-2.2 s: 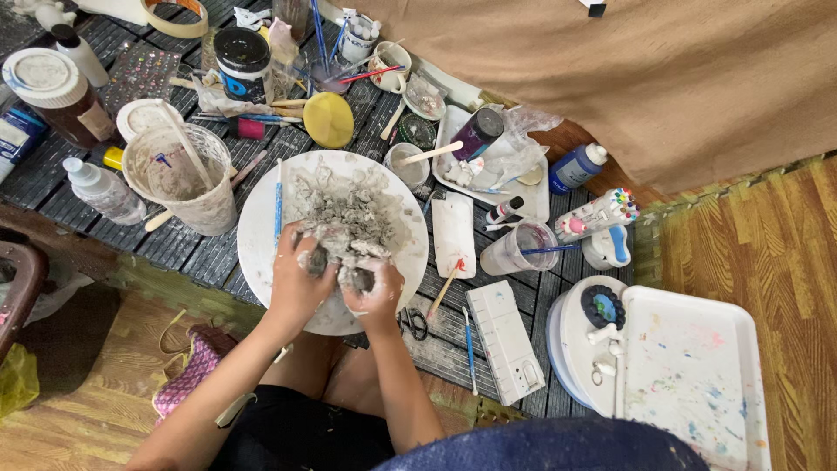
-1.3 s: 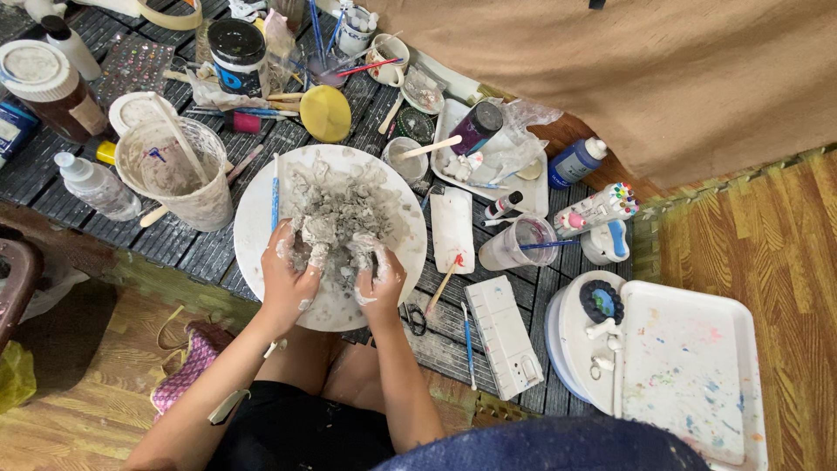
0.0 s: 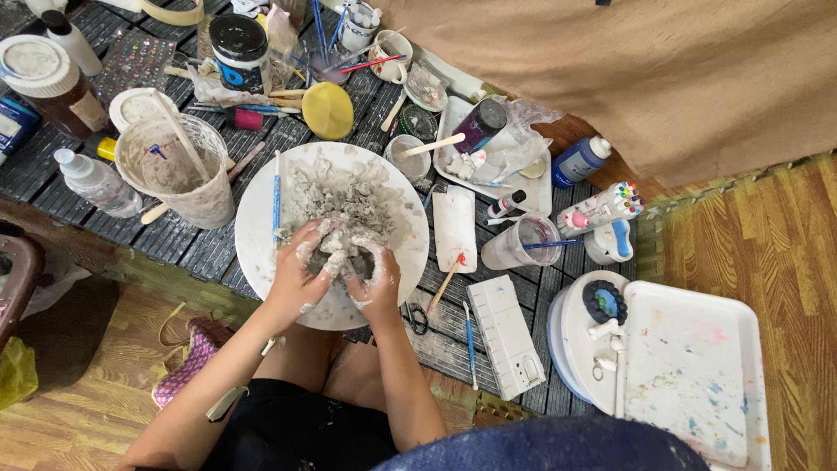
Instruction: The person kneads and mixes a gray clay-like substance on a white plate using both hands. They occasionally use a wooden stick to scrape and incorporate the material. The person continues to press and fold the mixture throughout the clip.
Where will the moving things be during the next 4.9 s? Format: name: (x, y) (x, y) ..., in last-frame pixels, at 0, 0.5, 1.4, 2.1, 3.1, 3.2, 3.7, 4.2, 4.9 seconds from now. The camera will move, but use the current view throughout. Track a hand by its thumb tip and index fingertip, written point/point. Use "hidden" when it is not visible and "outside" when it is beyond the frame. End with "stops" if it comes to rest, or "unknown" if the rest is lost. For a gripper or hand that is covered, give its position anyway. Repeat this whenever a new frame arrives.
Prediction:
gray clay mixture: (339, 245) (343, 246) (340, 241) (345, 252) (348, 252) (347, 253) (340, 228) (336, 235) (316, 224)
left hand: (334, 261)/(337, 223) (334, 265)/(338, 227) (331, 263)/(340, 231) (336, 270)/(343, 241) (334, 263)/(347, 239) (332, 262)/(347, 238) (339, 254)/(317, 216) (334, 249)/(310, 224) (297, 237)/(256, 210)
right hand: (342, 264)/(360, 237) (352, 262)/(365, 235) (351, 255)/(360, 227) (336, 273)/(363, 236) (337, 266)/(368, 237) (335, 268)/(365, 236) (375, 254)/(389, 235) (393, 243)/(401, 228) (342, 260)/(353, 220)

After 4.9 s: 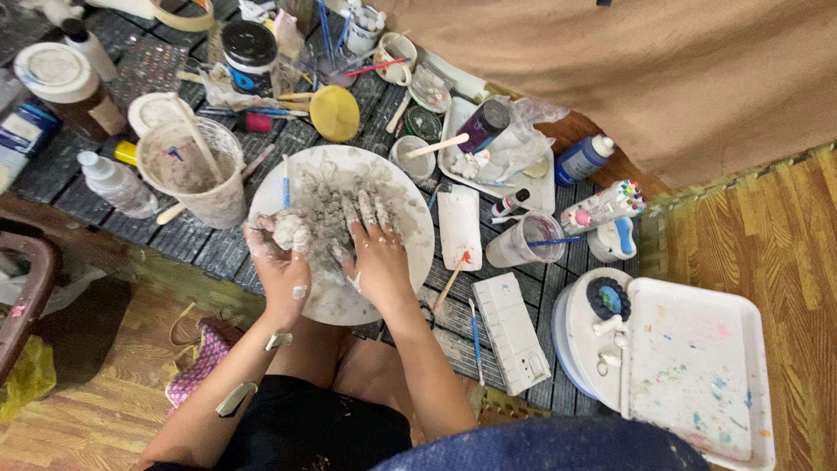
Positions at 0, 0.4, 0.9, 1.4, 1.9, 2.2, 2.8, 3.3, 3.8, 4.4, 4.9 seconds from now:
gray clay mixture: (320, 225) (321, 232) (316, 245) (324, 243) (326, 246) (326, 246) (339, 246) (338, 243) (343, 244) (349, 254) (344, 253)
left hand: (302, 237)/(263, 211) (305, 243)/(270, 218) (323, 248)/(298, 233) (324, 253)/(306, 229) (329, 255)/(311, 231) (327, 254)/(311, 229) (335, 259)/(326, 229) (324, 256)/(325, 229) (334, 263)/(331, 231) (348, 275)/(342, 240) (330, 270)/(338, 238)
right hand: (345, 259)/(356, 221) (346, 260)/(358, 223) (416, 218)/(425, 182) (405, 267)/(400, 258) (385, 255)/(383, 235) (392, 253)/(387, 239) (380, 251)/(386, 230) (384, 256)/(378, 236) (362, 257)/(366, 221) (348, 276)/(360, 235) (331, 269)/(351, 234)

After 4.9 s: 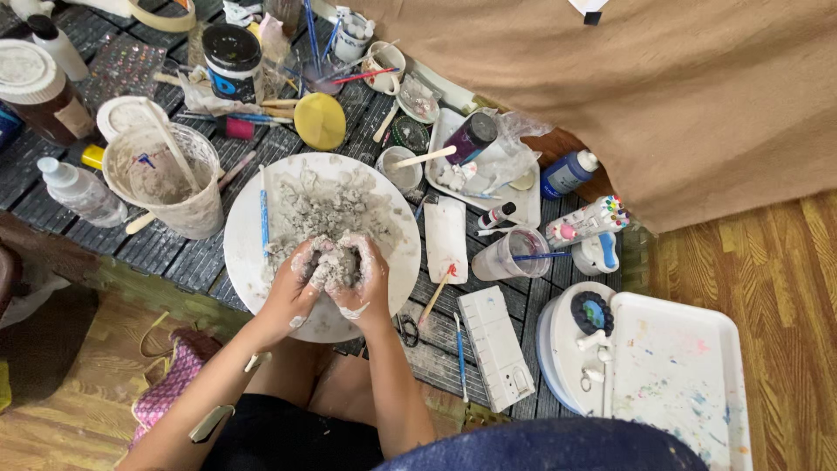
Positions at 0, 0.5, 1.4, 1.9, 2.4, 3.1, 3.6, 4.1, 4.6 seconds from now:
gray clay mixture: (336, 262) (332, 264) (328, 257) (346, 258) (345, 261) (340, 257) (338, 258) (341, 255) (352, 242)
left hand: (321, 279)/(330, 246) (319, 277)/(309, 238) (330, 276)/(305, 238) (335, 286)/(327, 246) (337, 287)/(329, 249) (325, 273)/(318, 241) (331, 259)/(335, 253) (337, 260)/(341, 244) (339, 236)/(346, 241)
right hand: (323, 280)/(344, 242) (325, 277)/(339, 243) (337, 275)/(348, 247) (361, 275)/(361, 243) (353, 272)/(357, 237) (336, 271)/(353, 239) (338, 279)/(354, 248) (349, 257)/(359, 235) (369, 236)/(360, 227)

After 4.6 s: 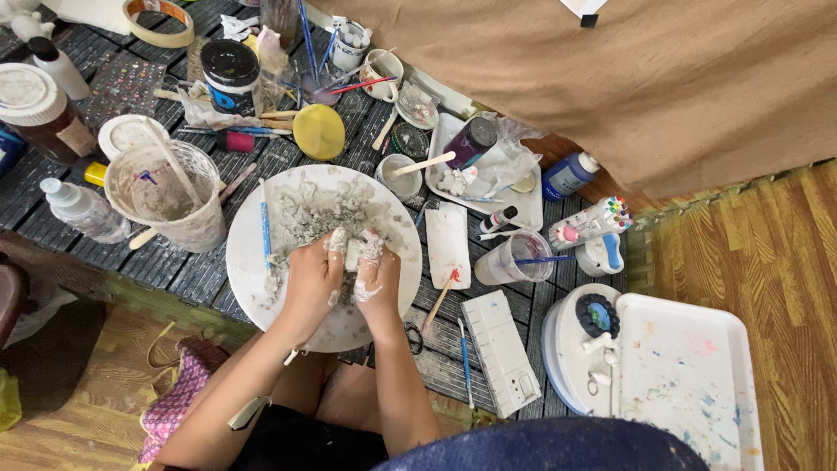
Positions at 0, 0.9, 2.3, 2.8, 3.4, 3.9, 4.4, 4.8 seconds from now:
left hand: (336, 246)/(342, 250) (326, 242)/(333, 217) (318, 290)/(307, 261) (305, 272)/(285, 229) (298, 284)/(290, 249) (308, 283)/(300, 232) (307, 281)/(298, 240) (297, 281)/(289, 247)
right hand: (365, 246)/(357, 236) (403, 255)/(399, 237) (413, 291)/(428, 269) (414, 270)/(421, 241) (453, 262)/(459, 244) (474, 298)/(485, 286) (378, 258)/(382, 231) (211, 209)/(194, 166)

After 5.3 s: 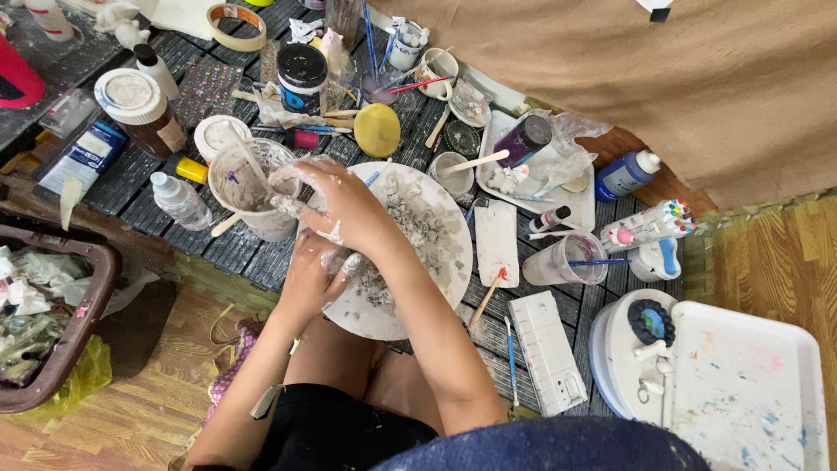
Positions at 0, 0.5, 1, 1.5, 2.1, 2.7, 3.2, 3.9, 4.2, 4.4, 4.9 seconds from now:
gray clay mixture: (412, 233) (412, 233) (397, 246) (404, 238) (401, 244) (397, 254) (393, 240) (407, 248) (405, 261) (406, 251) (398, 248)
left hand: (345, 271)/(341, 244) (319, 248)/(325, 232) (363, 286)/(367, 254) (382, 282)/(381, 244) (388, 280)/(378, 246) (371, 264)/(365, 235) (370, 278)/(358, 254) (394, 307)/(390, 247) (401, 319)/(389, 240) (396, 325)/(384, 233) (342, 263)/(341, 228)
right hand: (301, 213)/(293, 164) (320, 179)/(308, 147) (429, 261)/(422, 227) (398, 301)/(411, 272) (391, 297)/(405, 275) (455, 273)/(456, 246) (396, 294)/(397, 271) (405, 306)/(404, 289) (410, 279)/(428, 255) (423, 287)/(425, 263) (422, 277)/(446, 246)

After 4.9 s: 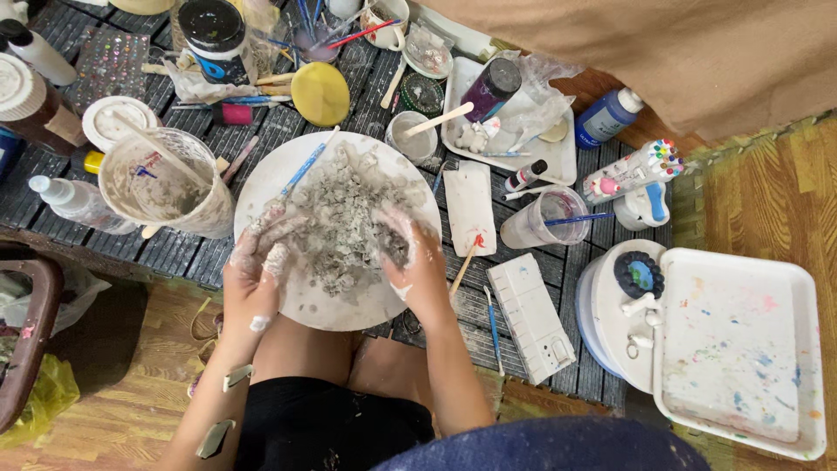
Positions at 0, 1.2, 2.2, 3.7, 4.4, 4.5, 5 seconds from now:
left hand: (284, 251)/(278, 211) (356, 279)/(364, 250) (343, 273)/(343, 225) (372, 304)/(367, 263) (326, 265)/(318, 251) (313, 274)/(298, 261) (315, 288)/(308, 270)
right hand: (383, 250)/(404, 213) (484, 262)/(407, 207) (460, 262)/(402, 201) (385, 278)/(409, 238) (369, 277)/(389, 255) (374, 275)/(387, 256) (383, 282)/(380, 271)

